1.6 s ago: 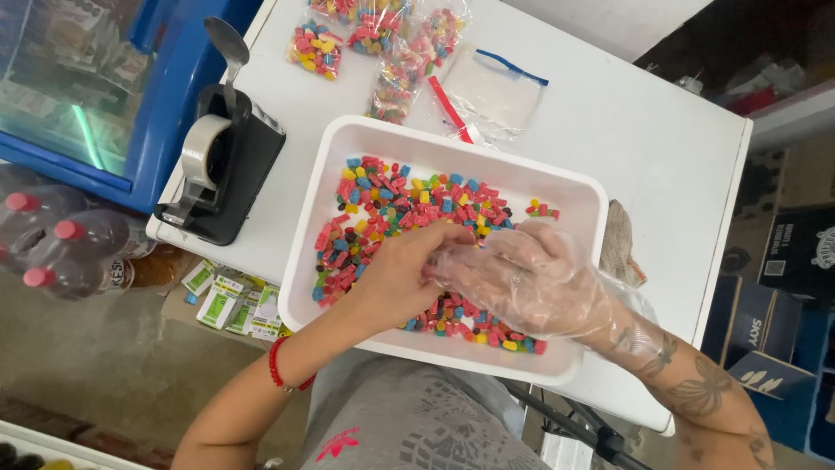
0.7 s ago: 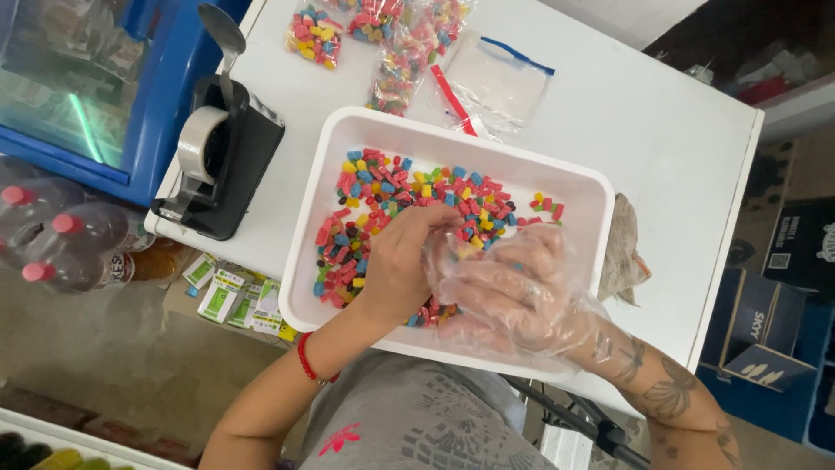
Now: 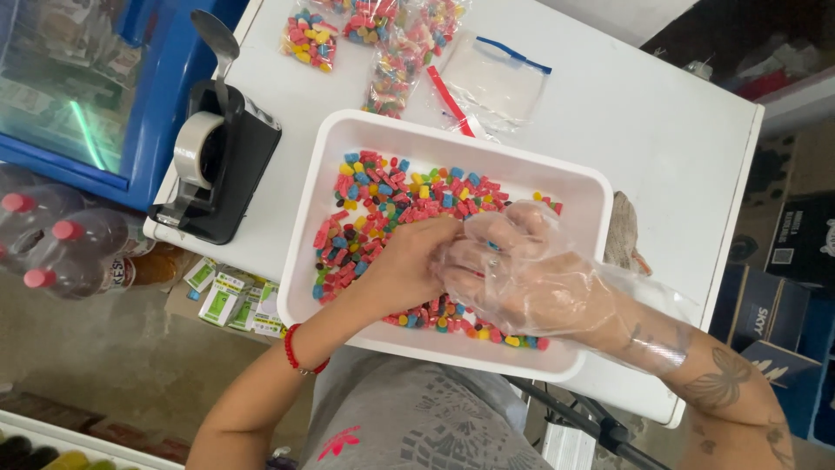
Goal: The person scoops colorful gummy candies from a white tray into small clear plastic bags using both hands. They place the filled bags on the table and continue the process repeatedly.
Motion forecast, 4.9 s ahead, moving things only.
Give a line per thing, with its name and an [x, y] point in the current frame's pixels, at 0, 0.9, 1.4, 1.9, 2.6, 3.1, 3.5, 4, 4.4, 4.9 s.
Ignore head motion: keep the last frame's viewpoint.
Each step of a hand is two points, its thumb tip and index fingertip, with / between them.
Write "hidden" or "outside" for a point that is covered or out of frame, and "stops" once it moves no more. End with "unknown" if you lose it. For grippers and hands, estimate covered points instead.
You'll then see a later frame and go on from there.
small clear plastic bag: [444, 257] [360, 257] [410, 257] stops
handful of red gummy candies: hidden hidden hidden hidden hidden hidden [482, 284] [480, 263] [433, 258] [417, 246]
left hand: [465, 275]/[467, 250] [388, 260]/[387, 256] [431, 263]/[431, 252] [441, 260]/[439, 252] [440, 255]/[440, 251] [441, 258]/[439, 254] [440, 258]/[438, 254] [430, 245]/[431, 248] [441, 265]/[433, 252] [439, 264]/[436, 246]
right hand: [469, 273]/[464, 269] [464, 239]/[455, 240] [450, 277]/[442, 272] [475, 287]/[453, 267] [502, 276]/[501, 294] [485, 290]/[486, 305] [496, 276]/[463, 276] [485, 257]/[458, 246] [462, 245]/[440, 232] [440, 241]/[414, 222]

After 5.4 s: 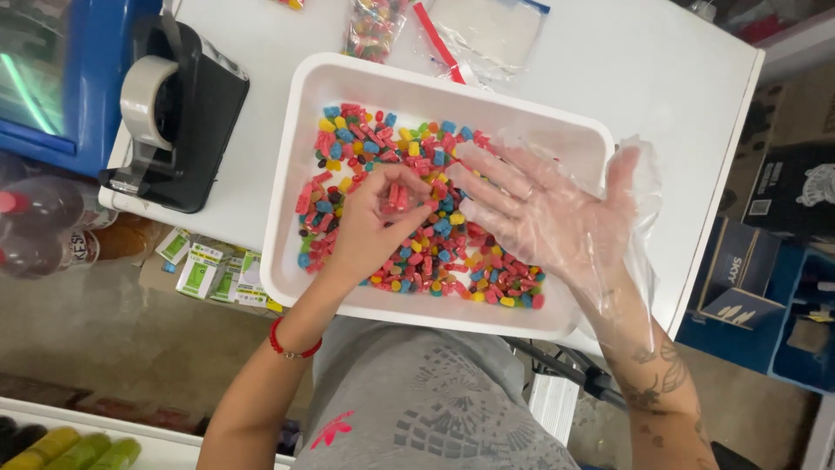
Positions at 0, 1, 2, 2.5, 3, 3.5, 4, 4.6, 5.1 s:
left hand: [431, 207]/[421, 188] [418, 214]/[411, 174] stops
right hand: [631, 147]/[490, 144] [437, 244]/[445, 225] [462, 220]/[453, 216] [442, 246]/[443, 246] [440, 274]/[447, 255] [473, 190]/[477, 196] [478, 202]/[460, 197] [538, 195]/[539, 180] [504, 249]/[506, 231]

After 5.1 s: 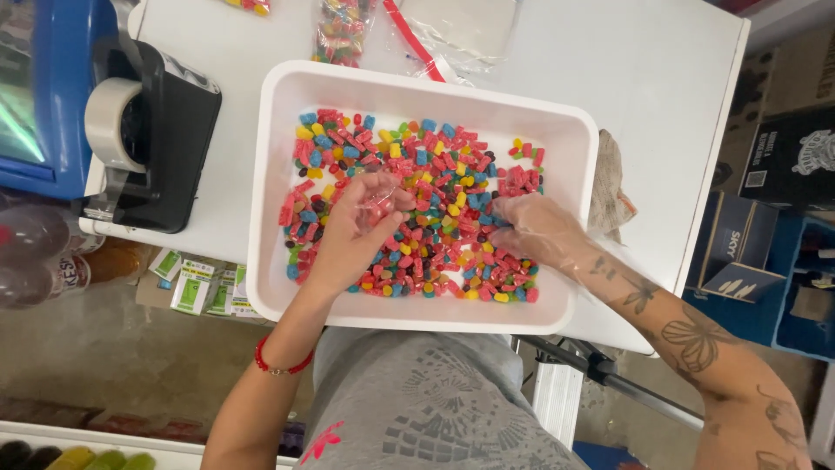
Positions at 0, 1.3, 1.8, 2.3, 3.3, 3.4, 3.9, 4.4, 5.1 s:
small clear plastic bag: [374, 204] [385, 206] [384, 213] [385, 213] [410, 218] [415, 222] [442, 215] [426, 194] [436, 213]
handful of blue and yellow gummy candies: hidden [483, 226] [445, 229] [440, 233] [409, 217] [413, 223] [431, 212] [420, 199] [433, 213]
left hand: [396, 216]/[391, 183] [390, 200]/[396, 177] [375, 204]/[390, 177] [382, 209]/[395, 179] [428, 237]/[443, 193] [431, 229]/[457, 194] [447, 255]/[447, 194] [429, 225]/[427, 181] [442, 234]/[444, 183]
right hand: [494, 246]/[495, 227] [548, 193]/[461, 178] [508, 191]/[428, 194] [519, 184]/[428, 199] [451, 202]/[448, 201] [438, 224]/[428, 225] [498, 200]/[489, 200] [508, 163]/[472, 160] [461, 196]/[446, 204]

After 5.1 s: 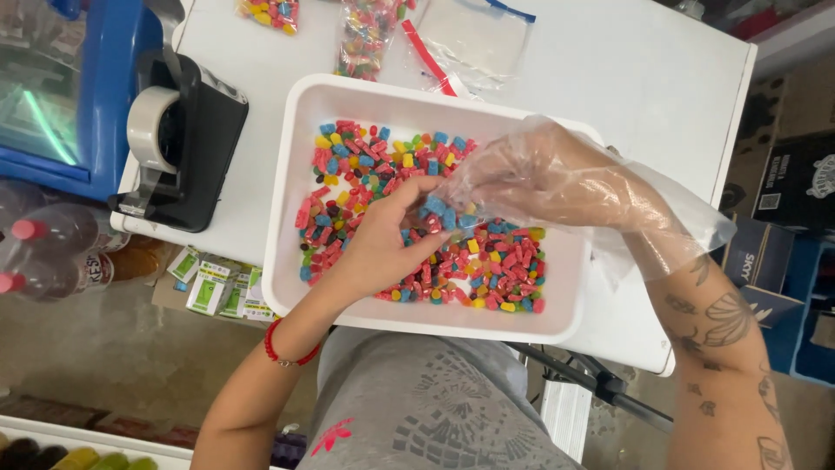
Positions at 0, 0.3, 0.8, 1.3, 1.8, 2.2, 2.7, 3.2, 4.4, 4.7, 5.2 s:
small clear plastic bag: [446, 213] [458, 213] [455, 216] [435, 191] [439, 204] [437, 218] [439, 210] [413, 218] [243, 232] [241, 223] [244, 222]
handful of blue and yellow gummy candies: [444, 213] [455, 218] [455, 220] [438, 204] [439, 209] [432, 222] [433, 213] [409, 218] [241, 232] [242, 227] [243, 224]
left hand: [452, 235]/[454, 187] [453, 235]/[455, 205] [455, 228]/[452, 223] [424, 208]/[416, 200] [435, 218]/[427, 202] [436, 240]/[437, 202] [430, 227]/[439, 198] [436, 233]/[438, 199] [276, 216]/[263, 203] [276, 213]/[263, 197] [272, 207]/[261, 195]
right hand: [470, 195]/[456, 202] [495, 197]/[454, 207] [463, 213]/[473, 221] [502, 206]/[490, 194] [476, 196]/[454, 187] [444, 211]/[431, 212] [492, 178]/[470, 176] [450, 237]/[423, 216] [402, 242]/[414, 240] [310, 208]/[303, 206] [301, 230]/[292, 237]

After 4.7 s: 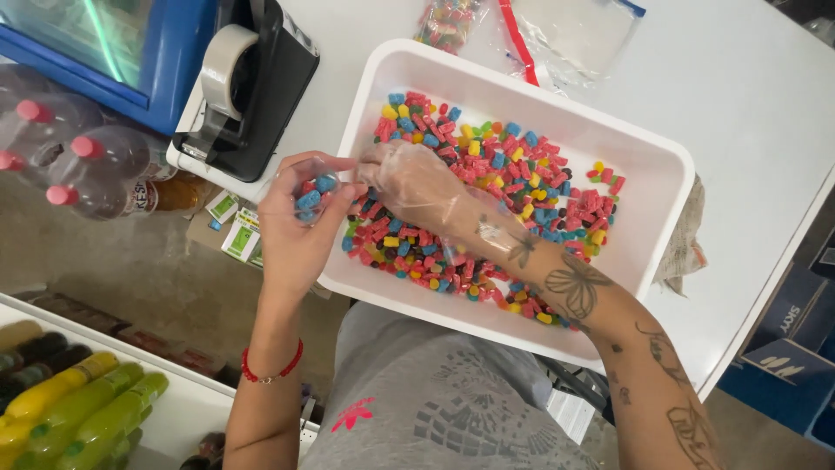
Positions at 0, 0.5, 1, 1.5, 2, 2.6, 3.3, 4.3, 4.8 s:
small clear plastic bag: [313, 191] [315, 189] [321, 191] [396, 199] [418, 208] [389, 231] [371, 216] [364, 218] [360, 217]
handful of blue and yellow gummy candies: [313, 195] [314, 190] [317, 192] [388, 201] [406, 210] [377, 236] [360, 220] [354, 222] [351, 221]
pink and white gummy candy: hidden hidden hidden [450, 160] [417, 207] [385, 228] [367, 214] [361, 217] [359, 217]
left hand: [349, 186]/[339, 167] [346, 179]/[336, 163] [349, 184]/[341, 162] [418, 203]/[415, 182] [438, 218]/[440, 191] [409, 234]/[411, 216] [394, 217]/[392, 199] [390, 217]/[385, 199] [383, 212]/[378, 195]
right hand: [372, 180]/[365, 177] [362, 204]/[352, 209] [370, 184]/[374, 169] [484, 172]/[474, 171] [564, 143]/[563, 127] [432, 163]/[432, 158] [427, 131]/[429, 141] [400, 153]/[403, 158] [379, 153]/[379, 157]

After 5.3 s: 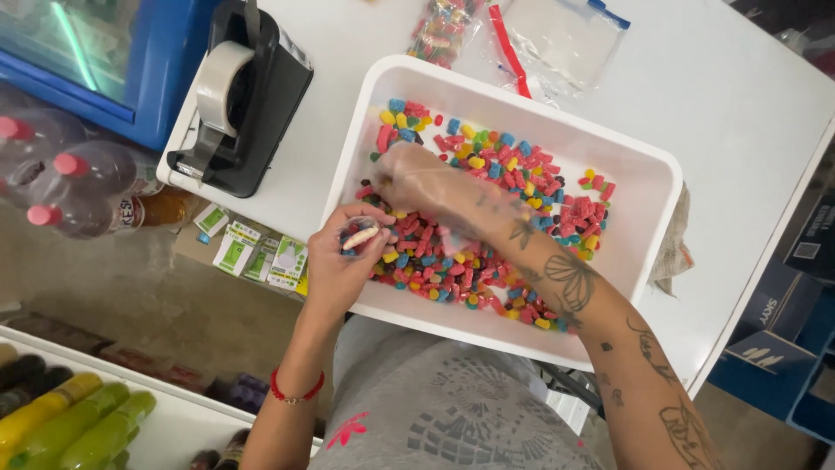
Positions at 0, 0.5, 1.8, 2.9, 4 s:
small clear plastic bag: [361, 236] [371, 238] [504, 235] [542, 256] [541, 237]
handful of blue and yellow gummy candies: [354, 242] [363, 244] [489, 242] [524, 268] [556, 246]
pink and white gummy candy: [360, 236] [370, 239] [505, 231] [553, 249] [524, 222]
handful of yellow gummy candies: hidden [475, 216] [522, 231] [528, 243] [536, 237]
left hand: [383, 232]/[381, 219] [394, 234]/[391, 221] [511, 268]/[525, 227] [543, 265]/[575, 188] [528, 283]/[548, 193]
right hand: [378, 192]/[381, 196] [473, 193]/[446, 196] [555, 202]/[569, 234] [709, 279]/[715, 229] [568, 224]/[568, 225]

